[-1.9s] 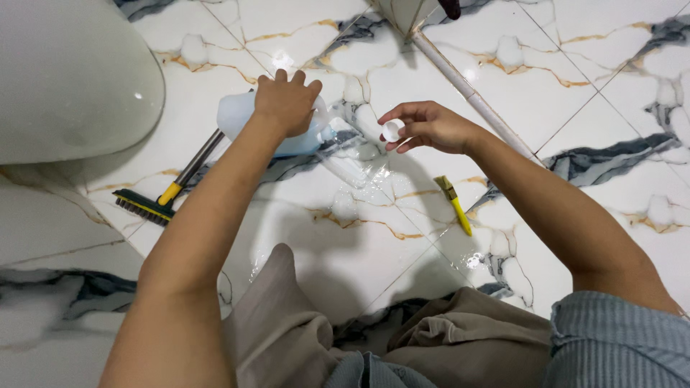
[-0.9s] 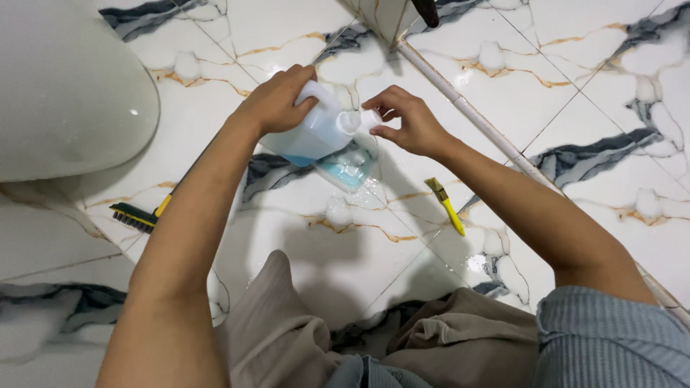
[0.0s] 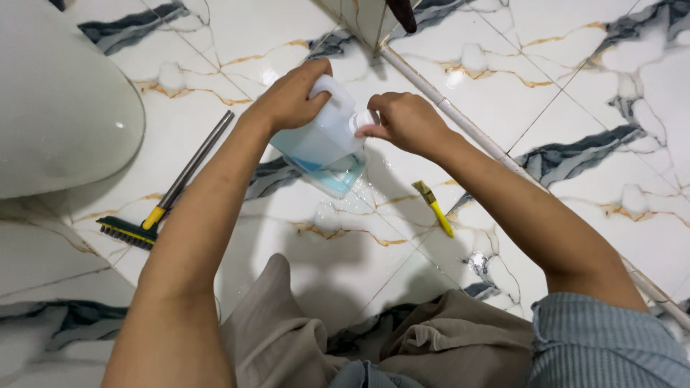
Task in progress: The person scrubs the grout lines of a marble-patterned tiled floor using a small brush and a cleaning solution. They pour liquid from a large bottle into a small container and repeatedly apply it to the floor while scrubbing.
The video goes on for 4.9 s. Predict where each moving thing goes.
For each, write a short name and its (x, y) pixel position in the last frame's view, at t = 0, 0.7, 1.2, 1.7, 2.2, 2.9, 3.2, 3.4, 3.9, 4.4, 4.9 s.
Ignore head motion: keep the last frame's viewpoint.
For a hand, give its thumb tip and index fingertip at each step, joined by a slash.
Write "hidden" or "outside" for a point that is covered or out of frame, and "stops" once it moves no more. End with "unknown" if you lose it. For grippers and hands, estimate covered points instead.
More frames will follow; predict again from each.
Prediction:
translucent jug of blue cleaner: (318, 129) (341, 124) (361, 105) (408, 100) (485, 79) (484, 58) stops
white screw cap: (365, 123) (392, 112) (413, 90) (455, 83) (532, 65) (532, 46) stops
clear plastic tub: (332, 172) (332, 172) (332, 172) (332, 172) (332, 172) (327, 164) (325, 158) (321, 155) (322, 143) (282, 111) (260, 103)
small yellow-handled brush: (434, 207) (434, 207) (434, 207) (434, 207) (434, 207) (432, 202) (412, 177) (365, 144) (344, 154) (416, 125) (411, 119)
left hand: (326, 95)/(325, 80) (348, 90)/(348, 75) (364, 68)/(365, 51) (406, 69)/(403, 47) (366, 89)/(358, 61) (291, 151)/(290, 147) (294, 149)/(293, 139) (294, 149)/(291, 138) (293, 138)/(290, 125) (245, 117)/(238, 110) (227, 114)/(219, 109)
right hand: (361, 136)/(376, 117) (397, 131)/(394, 106) (403, 107)/(418, 88) (446, 98)/(449, 79) (516, 64)/(540, 63) (440, 228)/(450, 223) (436, 195)/(440, 191) (393, 163)/(393, 156) (351, 170)/(353, 165) (421, 140)/(422, 136) (420, 133)/(418, 130)

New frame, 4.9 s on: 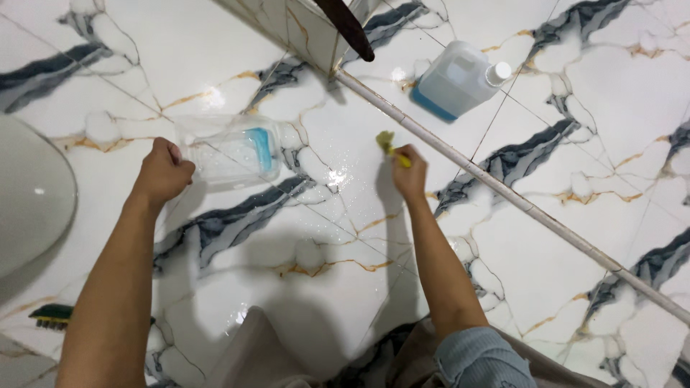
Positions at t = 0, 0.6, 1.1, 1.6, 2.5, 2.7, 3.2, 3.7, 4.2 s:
clear plastic tub: (229, 153) (215, 155) (203, 152) (204, 159) (174, 171) (162, 171) (176, 190) (178, 193) (169, 200)
small yellow-handled brush: (395, 151) (364, 150) (385, 140) (343, 145) (256, 226) (232, 262) (251, 205) (215, 230) (225, 249)
left hand: (187, 163)/(176, 159) (177, 170)/(164, 163) (165, 174)/(152, 169) (164, 176)/(151, 171) (179, 172)/(163, 166) (171, 171)/(156, 166) (176, 194)/(167, 186) (170, 192)/(158, 177) (159, 195)/(146, 181)
right hand: (396, 153)/(394, 150) (375, 155)/(373, 153) (392, 141)/(390, 141) (351, 147)/(351, 143) (299, 219)/(298, 215) (291, 242)/(286, 237) (308, 184)/(305, 182) (284, 204)/(282, 202) (281, 232)/(278, 225)

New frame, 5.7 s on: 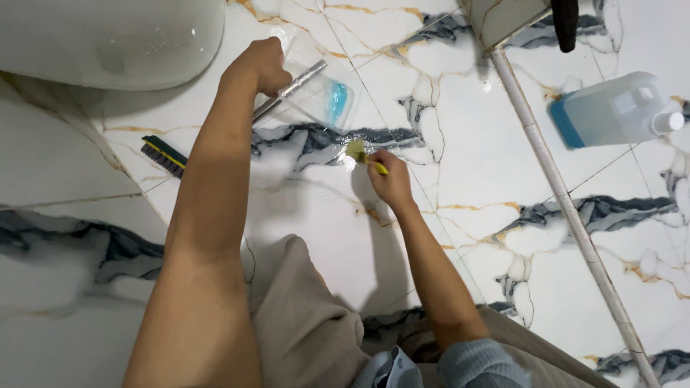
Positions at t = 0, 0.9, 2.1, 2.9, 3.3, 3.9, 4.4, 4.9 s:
clear plastic tub: (310, 85) (314, 97) (314, 96) (317, 96) (315, 99) (315, 79) (317, 59) (327, 83)
small yellow-handled brush: (368, 158) (381, 134) (341, 181) (353, 191) (373, 171) (367, 170) (337, 140) (414, 154)
left hand: (278, 81)/(275, 67) (283, 80)/(284, 60) (282, 83)/(276, 61) (280, 84)/(277, 63) (280, 86)/(276, 66) (280, 73)/(275, 67) (283, 60)/(275, 57) (287, 80)/(278, 72)
right hand: (364, 167)/(361, 163) (386, 137)/(384, 138) (350, 183)/(349, 180) (359, 193)/(357, 191) (362, 178)/(360, 177) (362, 179)/(361, 178) (338, 142)/(340, 141) (414, 150)/(416, 157)

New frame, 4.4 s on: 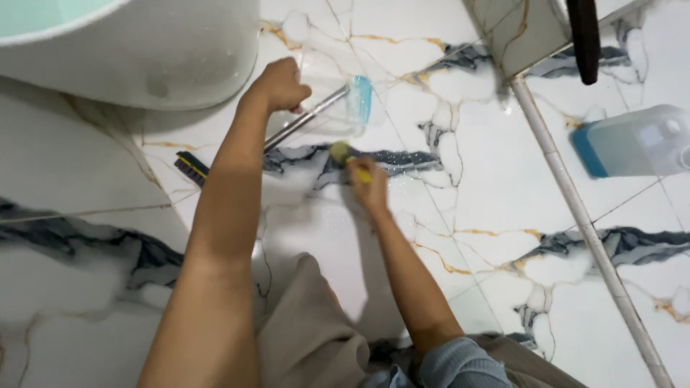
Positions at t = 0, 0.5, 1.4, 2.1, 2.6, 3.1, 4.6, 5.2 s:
clear plastic tub: (334, 88) (343, 111) (389, 134) (392, 141) (442, 153) (462, 161) (423, 239) (411, 199)
small yellow-handled brush: (351, 163) (427, 179) (373, 245) (432, 272) (460, 319) (451, 339) (507, 226) (470, 182)
left hand: (302, 89)/(295, 87) (305, 108)/(297, 101) (352, 134)/(347, 128) (359, 137)/(353, 128) (412, 147)/(408, 141) (433, 153)/(430, 145) (395, 234)/(390, 216) (379, 226)/(362, 189)
right hand: (352, 165)/(354, 164) (427, 176)/(428, 182) (380, 252)/(381, 245) (431, 281)/(432, 278) (450, 322)/(449, 317) (449, 348)/(450, 346) (507, 224)/(508, 227) (468, 190)/(463, 185)

